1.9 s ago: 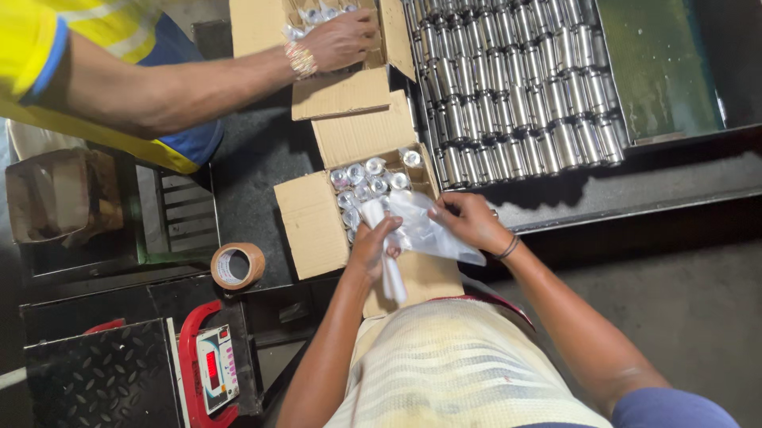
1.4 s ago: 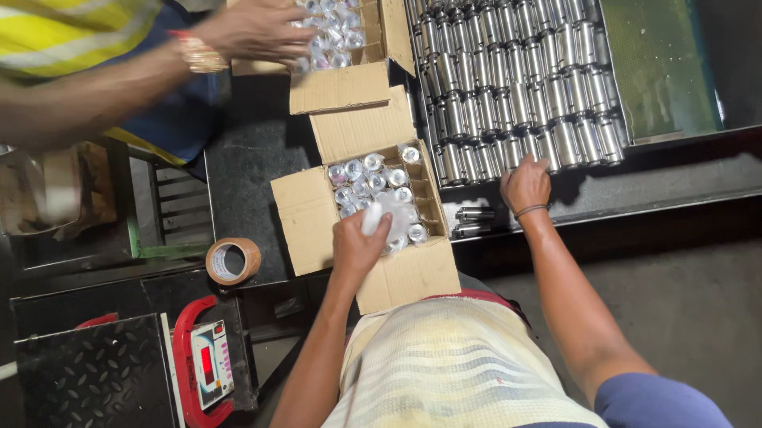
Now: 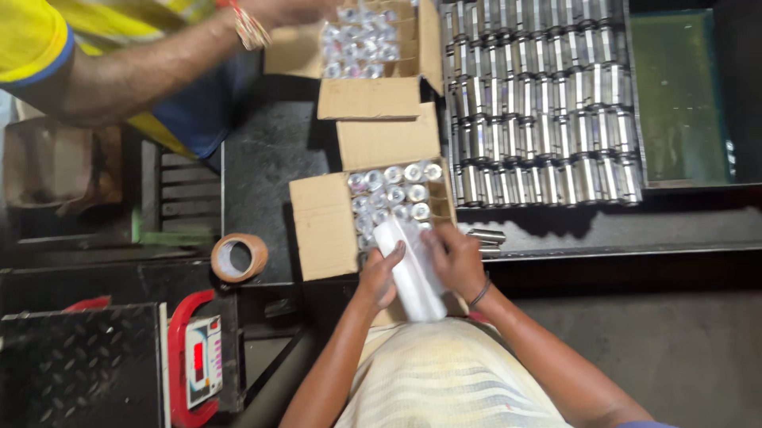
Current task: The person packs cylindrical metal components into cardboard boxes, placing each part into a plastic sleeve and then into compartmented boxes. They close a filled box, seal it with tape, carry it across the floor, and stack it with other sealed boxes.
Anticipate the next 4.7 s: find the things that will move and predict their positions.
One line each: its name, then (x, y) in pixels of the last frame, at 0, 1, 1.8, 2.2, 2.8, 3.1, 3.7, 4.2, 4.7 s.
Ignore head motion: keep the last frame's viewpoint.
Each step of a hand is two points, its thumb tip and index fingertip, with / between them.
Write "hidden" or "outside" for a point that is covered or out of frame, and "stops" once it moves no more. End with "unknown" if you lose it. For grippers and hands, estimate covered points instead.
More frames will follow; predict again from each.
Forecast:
bundle of plastic sleeves: (405, 269) (383, 234) (379, 281) (386, 277) (408, 239) (375, 234) (420, 254) (375, 283) (387, 267)
steel cylindrical part: hidden (459, 211) (437, 245) (446, 249) stops
steel cylindrical part: hidden hidden hidden hidden hidden (497, 169) (436, 249) (443, 231) (442, 229)
clear plastic sleeve: (426, 262) (409, 223) hidden hidden hidden hidden hidden hidden hidden
clear plastic sleeve: hidden hidden hidden hidden (427, 246) (397, 233) (387, 222) (443, 231) hidden
left hand: (399, 242)/(406, 233) (401, 229)/(396, 233) (386, 242)/(387, 249) (391, 253)/(396, 250) (425, 242)/(413, 232) (391, 234)/(381, 235) (427, 252)/(428, 248) (383, 245)/(383, 255) (385, 246)/(392, 238)
right hand: (437, 234)/(436, 232) (478, 205)/(465, 220) (444, 240)/(440, 227) (442, 247)/(446, 231) (429, 259)/(426, 219) (464, 179)/(487, 169) (436, 260)/(434, 240) (441, 246)/(442, 227) (403, 267)/(409, 247)

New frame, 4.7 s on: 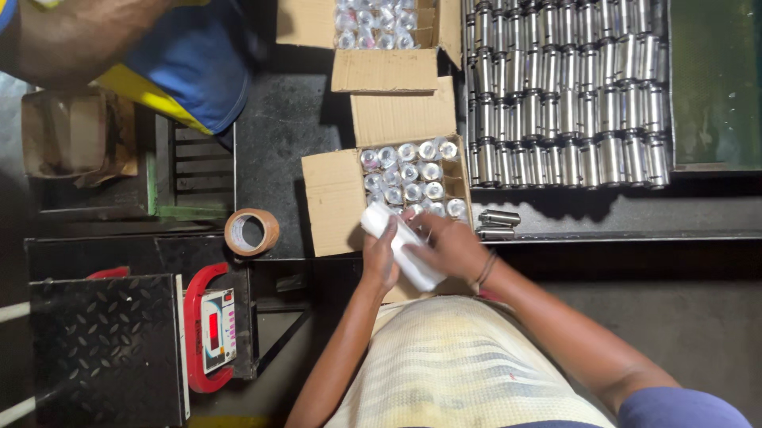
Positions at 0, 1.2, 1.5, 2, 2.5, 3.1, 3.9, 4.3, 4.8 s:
bundle of plastic sleeves: (399, 245) (413, 218) (395, 249) (394, 260) (392, 241) (397, 209) (404, 214) (412, 211) (430, 239)
steel cylindrical part: hidden (447, 222) (443, 249) (453, 188) stops
steel cylindrical part: hidden hidden hidden hidden hidden (564, 112) (452, 225) (467, 237) (462, 215)
clear plastic sleeve: hidden (407, 192) (430, 233) (453, 188) hidden hidden hidden hidden hidden
clear plastic sleeve: hidden hidden hidden hidden (439, 227) (426, 204) (424, 198) (431, 219) (416, 190)
left hand: (398, 224)/(404, 216) (427, 218)/(428, 209) (401, 213)/(406, 218) (401, 235)/(407, 232) (409, 210)/(411, 210) (414, 211)/(403, 212) (422, 208)/(425, 211) (418, 210)/(417, 207) (429, 242)/(432, 233)
right hand: (415, 245)/(421, 225) (461, 236)/(468, 225) (448, 229)/(434, 228) (454, 190)/(459, 169) (440, 213)/(448, 215) (552, 123)/(574, 123) (459, 249)/(472, 217) (480, 251)/(480, 229) (479, 230)/(467, 220)

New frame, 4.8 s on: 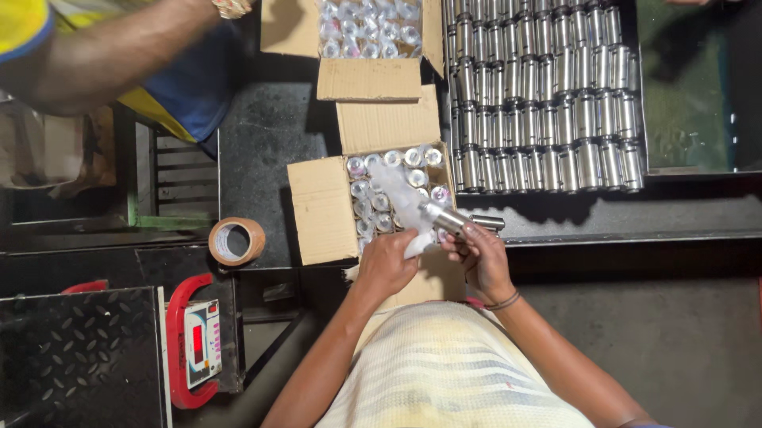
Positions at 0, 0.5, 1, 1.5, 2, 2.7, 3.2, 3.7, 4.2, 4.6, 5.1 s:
white cardboard box with compartments: (400, 200) (400, 200) (400, 200) (398, 203) (369, 245) (366, 247) (365, 244) (377, 230) (373, 240) (374, 241) (369, 245)
roll of brown packing tape: (236, 241) (236, 241) (236, 241) (236, 241) (236, 241) (236, 241) (236, 241) (237, 236) (377, 232) (372, 241) (381, 187)
bundle of plastic sleeves: (417, 245) (370, 258) (348, 270) (362, 257) (298, 248) (329, 258) (327, 266) (334, 268) (341, 269) (339, 271) (337, 278)
steel cylindrical part: (448, 220) (461, 246) (443, 173) hidden hidden hidden hidden hidden hidden hidden hidden
clear plastic sleeve: (401, 196) (429, 232) (443, 173) hidden hidden hidden hidden hidden hidden hidden hidden
left hand: (416, 248)/(418, 238) (381, 226)/(384, 232) (366, 250)/(364, 257) (382, 267)/(369, 252) (335, 259)/(296, 232) (360, 238)/(354, 212) (363, 246)/(353, 227) (393, 261)/(383, 242) (394, 261)/(381, 231) (386, 258)/(379, 236) (397, 260)/(367, 247)
right hand: (464, 235)/(452, 225) (453, 249)/(457, 219) (442, 174)/(465, 163) (501, 213)/(479, 217) (421, 252)/(450, 224) (372, 275)/(383, 236) (386, 264)/(376, 221) (253, 255)/(244, 252) (396, 258)/(360, 237) (389, 246)/(396, 216) (372, 180)/(375, 176)

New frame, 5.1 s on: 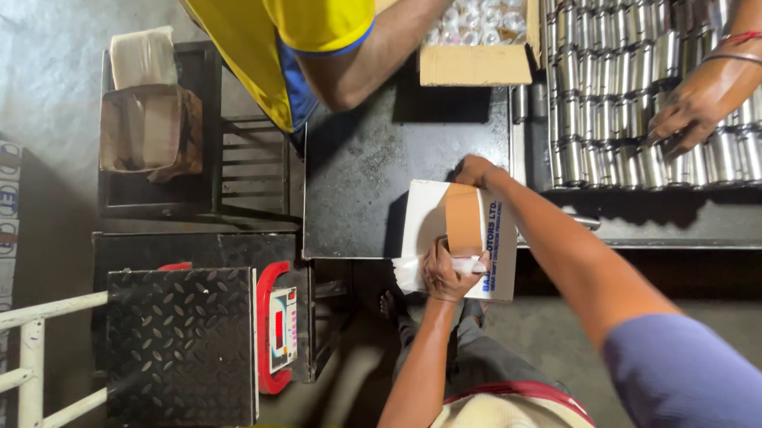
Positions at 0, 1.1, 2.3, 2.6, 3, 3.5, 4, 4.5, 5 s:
white cardboard box with compartments: (461, 238) (459, 231) (475, 237) (474, 232) (280, 295) (232, 295) (213, 272) (364, 376) outside
roll of brown packing tape: (467, 181) hidden (339, 227) (339, 227) (339, 227) (339, 227) (339, 227) hidden hidden
bundle of plastic sleeves: (423, 271) (432, 323) (430, 312) (431, 295) (314, 383) (308, 410) (177, 360) (427, 407) outside
left hand: (487, 255)/(455, 241) (461, 290)/(455, 298) (427, 263)/(429, 266) (442, 295)/(445, 292) (287, 367)/(294, 360) (263, 404)/(268, 387) (175, 352)/(184, 348) (395, 396)/(391, 402) outside
right hand: (454, 174)/(456, 171) (447, 316)/(444, 293) (513, 173)/(505, 172) (485, 149)/(467, 166) (234, 217)/(241, 224) (260, 236)/(269, 244) (168, 246)/(175, 242) (293, 410)/(306, 414) outside

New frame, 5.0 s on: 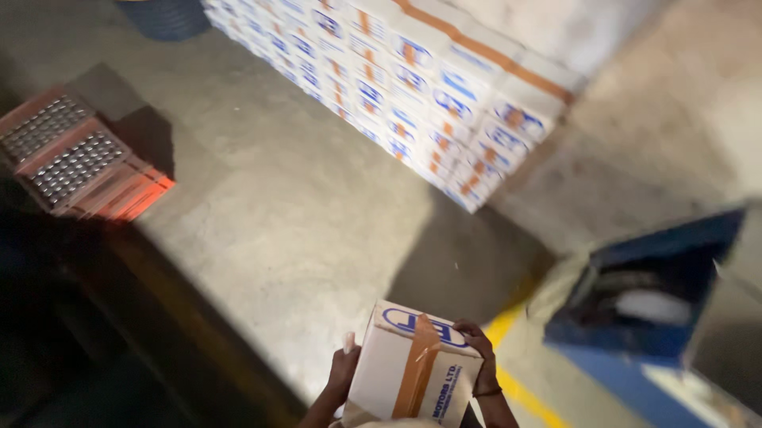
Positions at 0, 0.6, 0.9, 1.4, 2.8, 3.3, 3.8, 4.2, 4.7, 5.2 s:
white cardboard box with compartments: (413, 369) (362, 139) (318, 78) (223, 1) outside hidden hidden hidden hidden hidden
bundle of plastic sleeves: (349, 345) (308, 162) (275, 108) (199, 51) (153, 28) (233, 68) (309, 151) (333, 235) (372, 375) outside
left hand: (362, 341)/(369, 358) (313, 153)/(323, 164) (274, 93)/(281, 106) (202, 43)/(217, 47) (154, 18)/(163, 28) (224, 61)/(226, 66) (292, 164)/(296, 166) (320, 207)/(324, 204) (367, 320)/(377, 309) outside
right hand: (470, 337)/(457, 325) (387, 97)/(377, 101) (335, 43)/(328, 46) outside outside unknown

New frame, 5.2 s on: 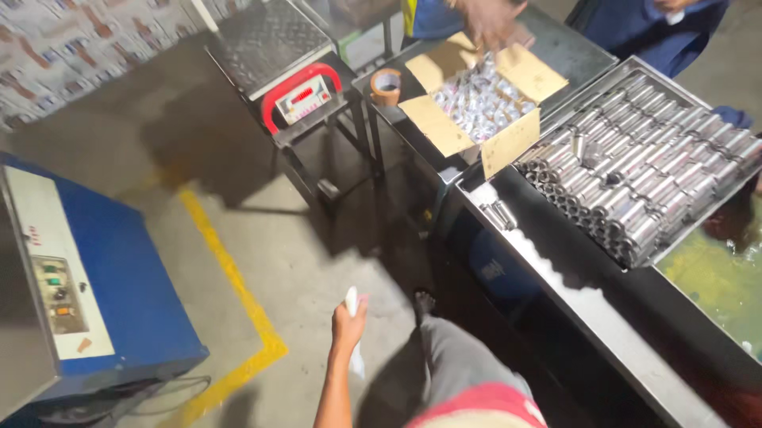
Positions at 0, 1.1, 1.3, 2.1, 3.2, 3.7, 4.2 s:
white cardboard box with compartments: (482, 103) (493, 117) (462, 126) (439, 144) (445, 148) (442, 160) (442, 149)
roll of brown packing tape: (386, 86) (386, 86) (386, 86) (386, 86) (386, 86) (461, 113) (453, 114)
bundle of plastic sleeves: (354, 323) (423, 150) (396, 147) (380, 115) (400, 159) (409, 175) (406, 160)
left hand: (369, 292)/(364, 295) (450, 143)/(444, 146) (419, 151)/(414, 158) (415, 135)/(426, 123) (433, 184)/(447, 163) (437, 192)/(442, 173) (440, 186)/(453, 159)
right hand: (520, 412)/(523, 410) (495, 172)/(486, 183) (461, 189)/(455, 197) (394, 196)/(436, 173) (421, 113)/(424, 101) (459, 144)/(460, 141) (456, 138)/(464, 128)

